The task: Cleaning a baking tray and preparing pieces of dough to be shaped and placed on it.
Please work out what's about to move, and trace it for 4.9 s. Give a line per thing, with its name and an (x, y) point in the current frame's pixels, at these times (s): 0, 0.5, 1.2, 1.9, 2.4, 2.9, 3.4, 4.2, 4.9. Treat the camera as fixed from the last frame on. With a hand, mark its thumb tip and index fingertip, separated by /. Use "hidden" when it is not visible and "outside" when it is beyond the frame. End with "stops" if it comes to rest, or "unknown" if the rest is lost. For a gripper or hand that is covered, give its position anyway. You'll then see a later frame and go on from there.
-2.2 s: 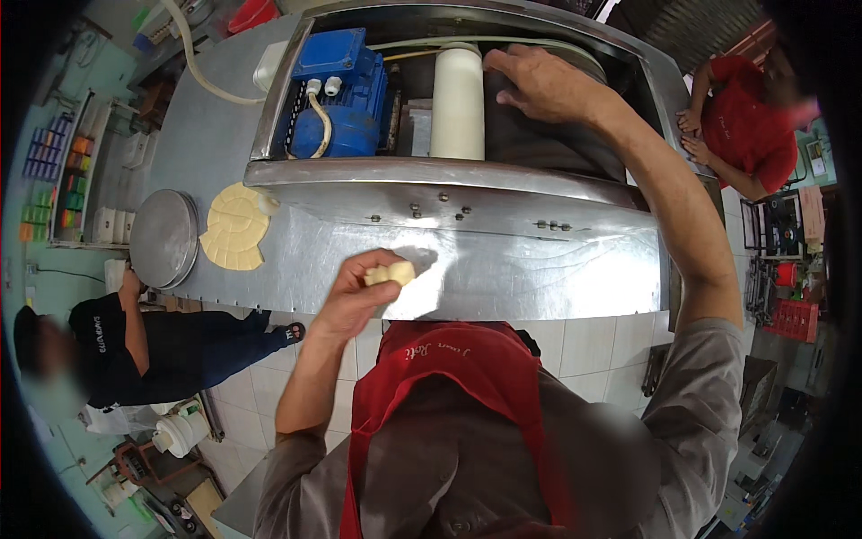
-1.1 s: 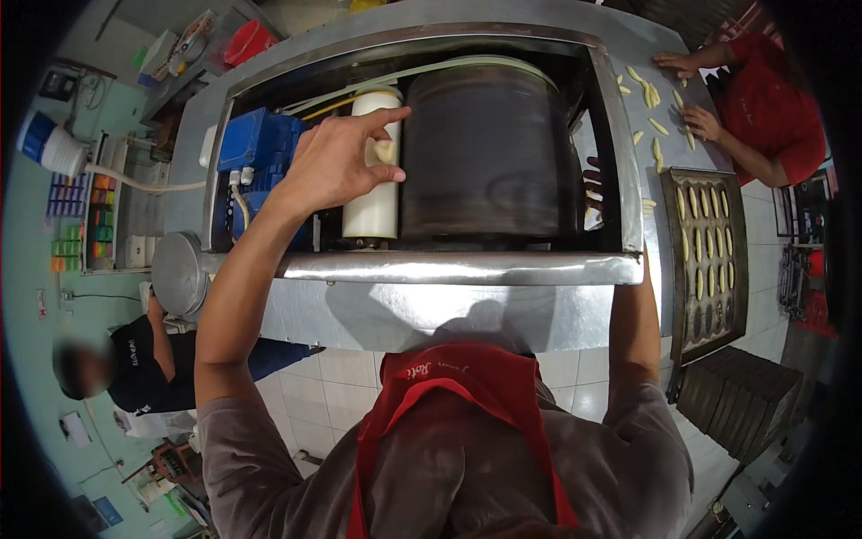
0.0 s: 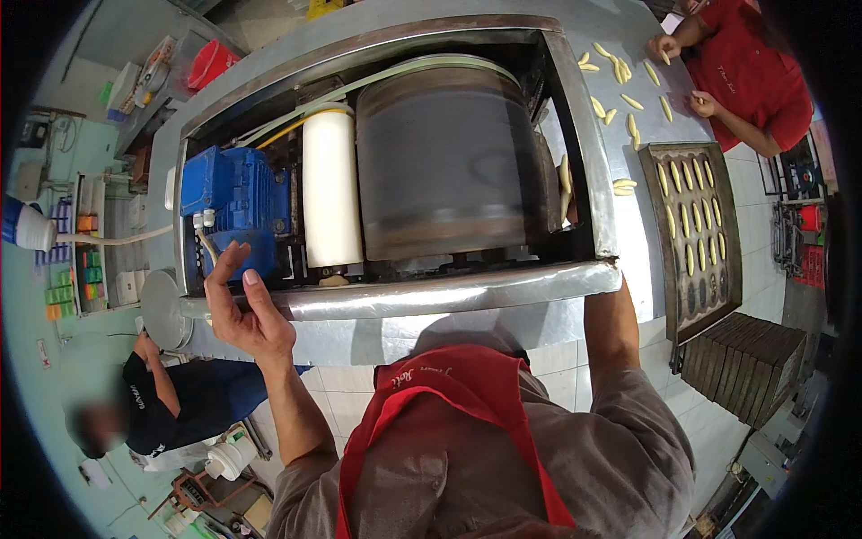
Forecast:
torn scored dough sheet: (210, 319) (210, 319) (210, 319) (210, 319) (210, 319) (210, 319) (210, 319) (220, 304) (225, 297)
small dough piece: hidden hidden hidden hidden hidden hidden hidden (309, 321) (359, 325)
rolled dough sticks: (564, 186) (591, 106) (594, 108) hidden hidden hidden hidden hidden hidden
left hand: (244, 270)/(232, 245) (246, 270)/(239, 247) (241, 272)/(236, 248) (240, 290)/(234, 265) (326, 314)/(301, 305) (287, 319)/(286, 316) (274, 318)/(285, 325) (311, 324)/(307, 322) (344, 313)/(360, 318)
right hand: (574, 156)/(553, 154) (599, 116)/(613, 118) (559, 170)/(558, 166) (618, 150)/(623, 141) (514, 292)/(521, 284) (315, 333)/(308, 313) (283, 343)/(279, 336) (341, 341)/(328, 307) (349, 335)/(346, 316)

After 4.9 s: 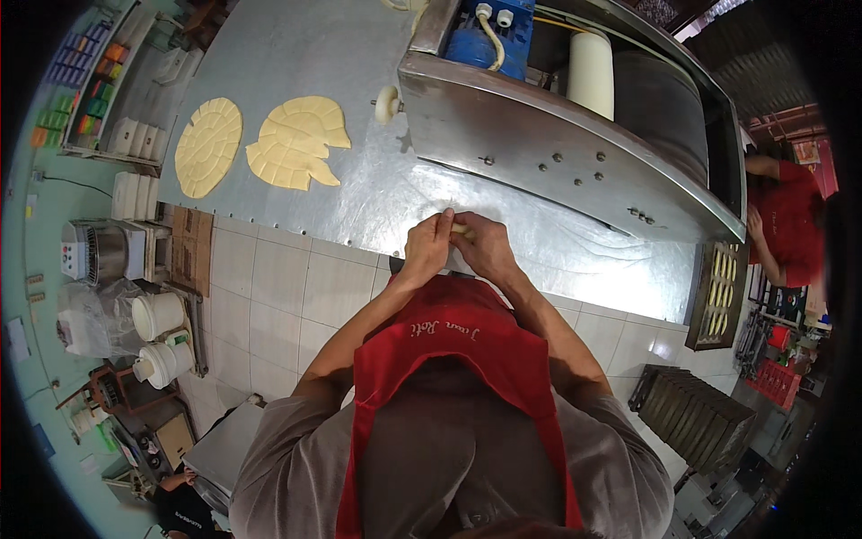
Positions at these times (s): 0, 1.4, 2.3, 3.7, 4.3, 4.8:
left hand: (448, 211)/(450, 226) (364, 195)/(367, 205) (410, 209)/(410, 218) (396, 177)/(403, 191) (307, 184)/(301, 172) (393, 206)/(403, 218)
right hand: (448, 234)/(455, 213) (372, 215)/(368, 193) (406, 223)/(408, 203) (399, 203)/(399, 178) (381, 263)/(375, 251) (403, 225)/(404, 201)

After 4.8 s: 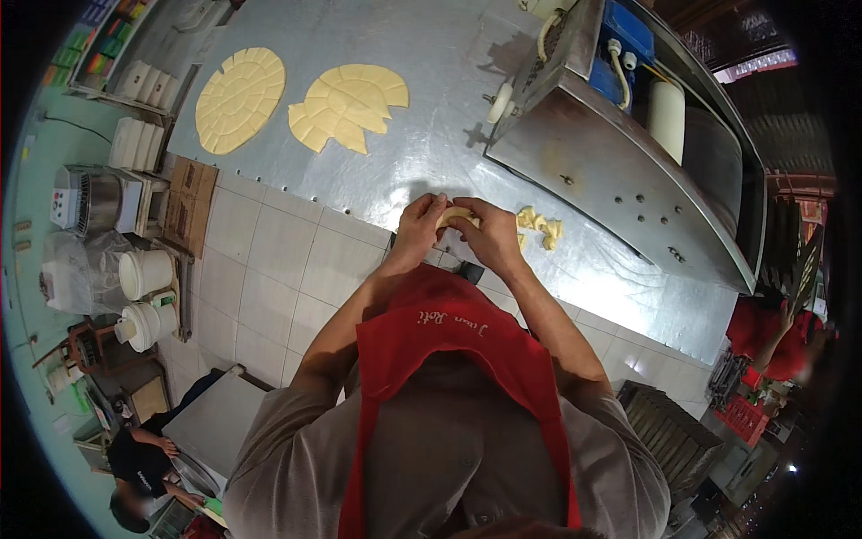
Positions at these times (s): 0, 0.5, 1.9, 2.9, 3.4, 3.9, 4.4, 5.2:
left hand: (443, 198)/(449, 211) (452, 190)/(439, 196) (436, 175)/(430, 193) (451, 186)/(455, 198) (451, 180)/(438, 199) (391, 123)/(376, 98) (424, 173)/(426, 183) (400, 109)/(400, 98)
right hand: (453, 219)/(456, 195) (464, 264)/(455, 254) (438, 197)/(435, 191) (453, 216)/(462, 186) (457, 211)/(452, 210) (469, 215)/(474, 187) (440, 208)/(444, 180) (448, 232)/(440, 220)

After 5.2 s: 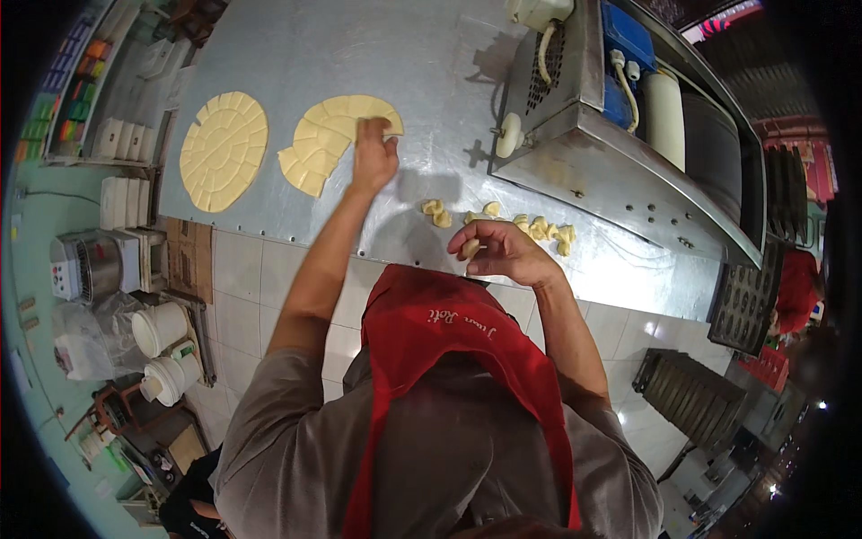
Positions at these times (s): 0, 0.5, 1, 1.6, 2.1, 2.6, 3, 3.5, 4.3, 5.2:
short dough strip: hidden hidden (429, 211) (470, 217) hidden hidden hidden hidden hidden hidden
short dough strip: hidden hidden hidden hidden (431, 151) (488, 228) hidden hidden hidden hidden
short dough strip: hidden hidden hidden hidden hidden (385, 149) (385, 149) (431, 159) (472, 256) hidden
small dough piece: hidden hidden hidden hidden (535, 250) (590, 254) stops
left hand: (392, 134)/(391, 122) (433, 175)/(427, 180) (421, 192)/(425, 197) (461, 190)/(446, 209) (443, 166)/(430, 144) (491, 222)/(488, 218) (459, 195)/(455, 209) (433, 162)/(427, 158) (462, 218)/(458, 233) (438, 222)/(437, 207)
right hand: (467, 262)/(457, 250) (453, 215)/(459, 165) (453, 197)/(444, 171) (469, 228)/(464, 221) (536, 254)/(551, 228) (493, 238)/(497, 214) (466, 222)/(464, 217) (476, 235)/(478, 226) (480, 252)/(472, 250) (487, 222)/(498, 209)

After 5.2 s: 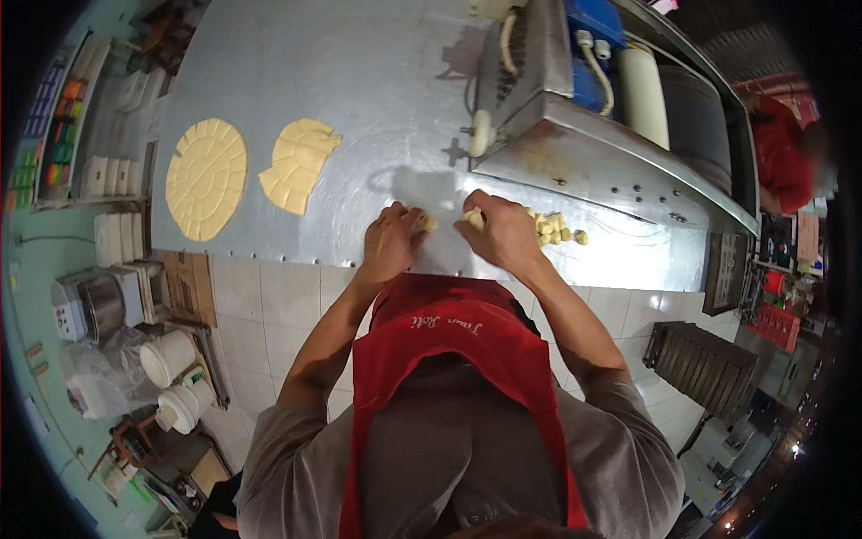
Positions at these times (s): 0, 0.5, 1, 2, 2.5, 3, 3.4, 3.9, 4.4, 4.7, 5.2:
handful of dough pieces: (424, 222) (481, 244) (682, 114) hidden hidden hidden hidden hidden hidden hidden hidden
small dough piece: (473, 217) (669, 98) (646, 95) hidden hidden hidden hidden hidden hidden hidden hidden
rolled dough sticks: hidden hidden hidden hidden (656, 178) (655, 178) (694, 154) (696, 143) hidden hidden hidden
handful of dough pieces: hidden hidden hidden hidden hidden hidden (412, 243) (414, 245) (387, 256) (450, 235) (462, 225)
left hand: (423, 229)/(420, 215) (490, 254)/(484, 250) (694, 144)/(676, 119) (664, 112)/(691, 82) (474, 233)/(465, 215) (423, 238)/(408, 232) (418, 235)/(409, 230) (431, 245)/(418, 234) (399, 251)/(390, 240) (457, 238)/(446, 229) (473, 231)/(457, 215)
right hand: (470, 225)/(479, 210) (662, 104)/(657, 80) (664, 128)/(656, 95) (685, 152)/(673, 147) (677, 155)/(664, 150) (676, 156)/(662, 150) (680, 159)/(688, 162) (663, 158)/(659, 159) (637, 218)/(639, 217) (557, 242)/(562, 232) (539, 240)/(548, 233)

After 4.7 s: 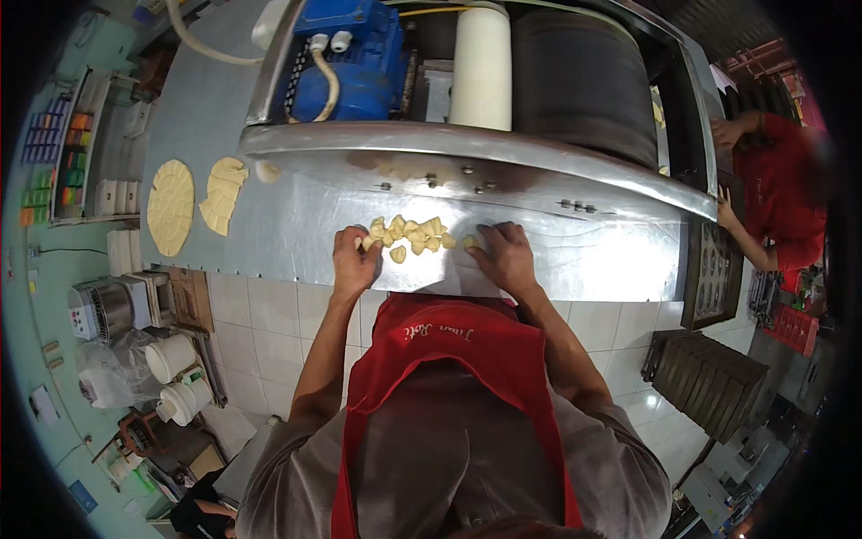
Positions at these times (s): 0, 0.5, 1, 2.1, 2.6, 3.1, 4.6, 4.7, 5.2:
handful of dough pieces: (368, 241) (378, 231) (366, 241) (499, 65) hidden hidden hidden hidden hidden
small dough piece: (470, 244) (469, 245) (467, 202) hidden hidden hidden hidden hidden hidden
handful of dough pieces: hidden hidden hidden hidden hidden hidden (413, 212) (413, 217) (369, 206)
left hand: (375, 244)/(364, 236) (388, 236)/(372, 222) (378, 244)/(374, 235) (508, 82)/(496, 59) (524, 43)/outside (371, 247)/(350, 230) (409, 219)/(402, 202) (416, 224)/(409, 205) (375, 203)/(370, 198)
right hand: (481, 244)/(488, 233) (465, 243)/(477, 235) (527, 194)/(530, 192) (678, 120)/(674, 113) (636, 127)/(632, 131) (642, 144)/(625, 142) (453, 230)/(452, 215) (449, 233)/(456, 220) (425, 238)/(440, 227)

